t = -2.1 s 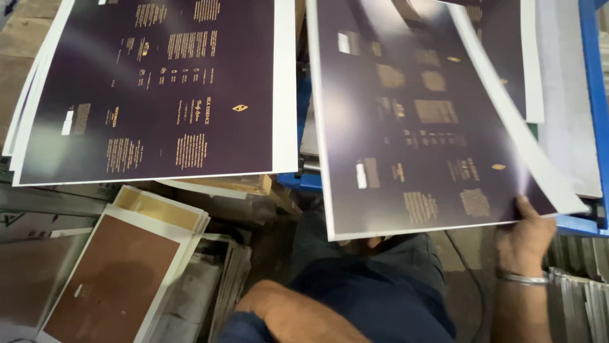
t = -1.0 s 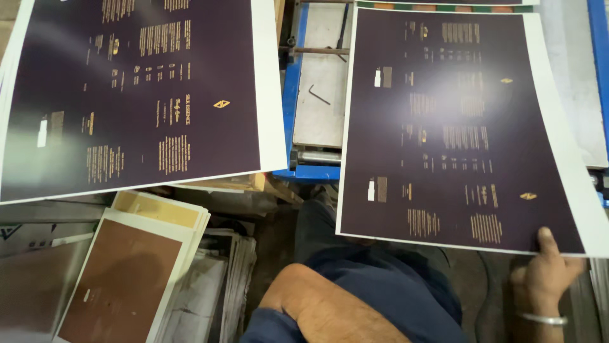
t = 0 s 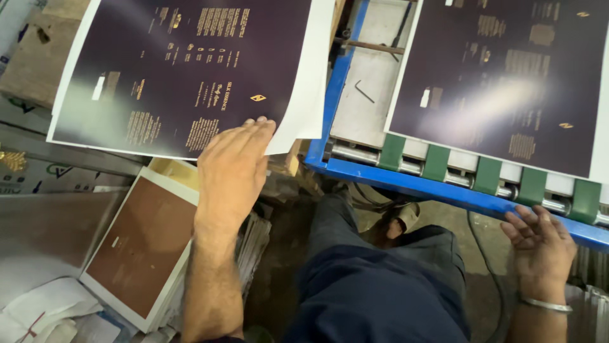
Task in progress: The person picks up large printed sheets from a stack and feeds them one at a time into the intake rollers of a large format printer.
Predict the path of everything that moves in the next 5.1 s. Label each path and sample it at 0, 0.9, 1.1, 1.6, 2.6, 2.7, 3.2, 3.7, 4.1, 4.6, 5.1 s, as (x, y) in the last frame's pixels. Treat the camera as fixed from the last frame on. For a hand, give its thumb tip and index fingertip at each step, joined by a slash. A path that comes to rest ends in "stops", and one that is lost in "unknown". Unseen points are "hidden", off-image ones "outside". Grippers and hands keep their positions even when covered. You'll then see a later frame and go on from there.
purple printed sheet with gold text: (195, 52) (419, 98) (487, 85) (510, 122) (553, 39) (553, 39) (553, 39) (553, 39) hidden hidden hidden
purple printed sheet with gold text: hidden (193, 33) (193, 33) (215, 28) (215, 22) (214, 17) (287, 50) (428, 98) (514, 123) (500, 121) (499, 78)
purple printed sheet with gold text: hidden hidden hidden hidden hidden (275, 112) (275, 112) (275, 112) (215, 29) (216, 31) (207, 27)
left hand: (263, 157)/(267, 125) (348, 189)/(335, 146) (313, 140)/(297, 103) (283, 140)/(287, 117) (254, 160)/(262, 117) (230, 126)/(235, 98) (348, 165)/(355, 132) (308, 162)/(295, 123) (279, 133)/(282, 115) (279, 140)/(275, 116) (257, 145)/(261, 113)
right hand: (547, 214)/(537, 209) (553, 184)/(570, 163) (606, 200)/(602, 181) (595, 264)/outside (535, 208)/(524, 202) (521, 207)/(510, 198) (422, 191)/(402, 167) (549, 177)/(564, 165) (599, 238)/outside (586, 223)/(608, 213) (562, 200)/(546, 195)

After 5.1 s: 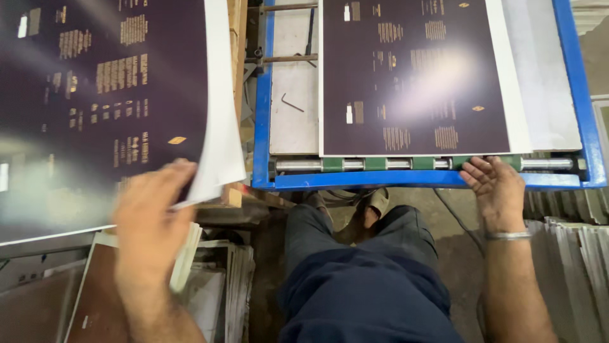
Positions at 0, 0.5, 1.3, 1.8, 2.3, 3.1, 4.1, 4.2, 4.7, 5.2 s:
purple printed sheet with gold text: (414, 59) (418, 34) hidden hidden hidden hidden hidden hidden hidden hidden
purple printed sheet with gold text: (90, 100) (99, 105) (397, 62) (427, 110) (419, 77) (395, 32) hidden hidden hidden hidden
purple printed sheet with gold text: hidden hidden (75, 106) (92, 104) (87, 102) (64, 113) (412, 73) (423, 80) (421, 101) (409, 57)
purple printed sheet with gold text: hidden hidden hidden hidden hidden hidden (75, 102) (77, 103) (89, 95) (89, 101)
left hand: (186, 198)/(180, 167) (192, 168)/(188, 144) (206, 176)/(197, 152) (224, 189)/(207, 161) (214, 188)/(198, 158) (161, 184)/(158, 162) (208, 171)/(193, 154) (206, 169)/(193, 154) (208, 167)/(196, 149) (210, 181)/(198, 157)
right hand: (499, 157)/(486, 156) (422, 169)/(407, 160) (515, 139)/(532, 119) (540, 207)/(556, 189) (525, 147)/(536, 131) (437, 160)/(427, 154) (531, 146)/(550, 125) (539, 161)/(554, 144) (540, 191)/(555, 174) (498, 145)/(492, 141)

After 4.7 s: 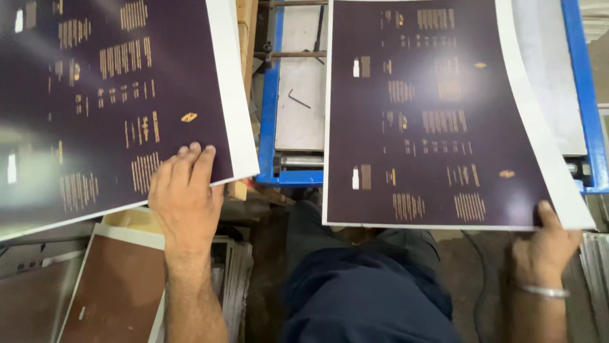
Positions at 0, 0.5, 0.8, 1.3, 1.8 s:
purple printed sheet with gold text: (433, 110) (421, 67) (414, 45) (414, 45) hidden
purple printed sheet with gold text: (109, 91) (108, 96) (99, 99) (226, 96) hidden
left hand: (219, 166)/(209, 148) (220, 180)/(210, 156) (183, 174)/(178, 142) (349, 209)/(331, 161) (229, 170)/(202, 137)
right hand: (543, 203)/(558, 187) (502, 157)/(496, 152) (474, 164)/(463, 162) (381, 163)/(369, 142) unknown

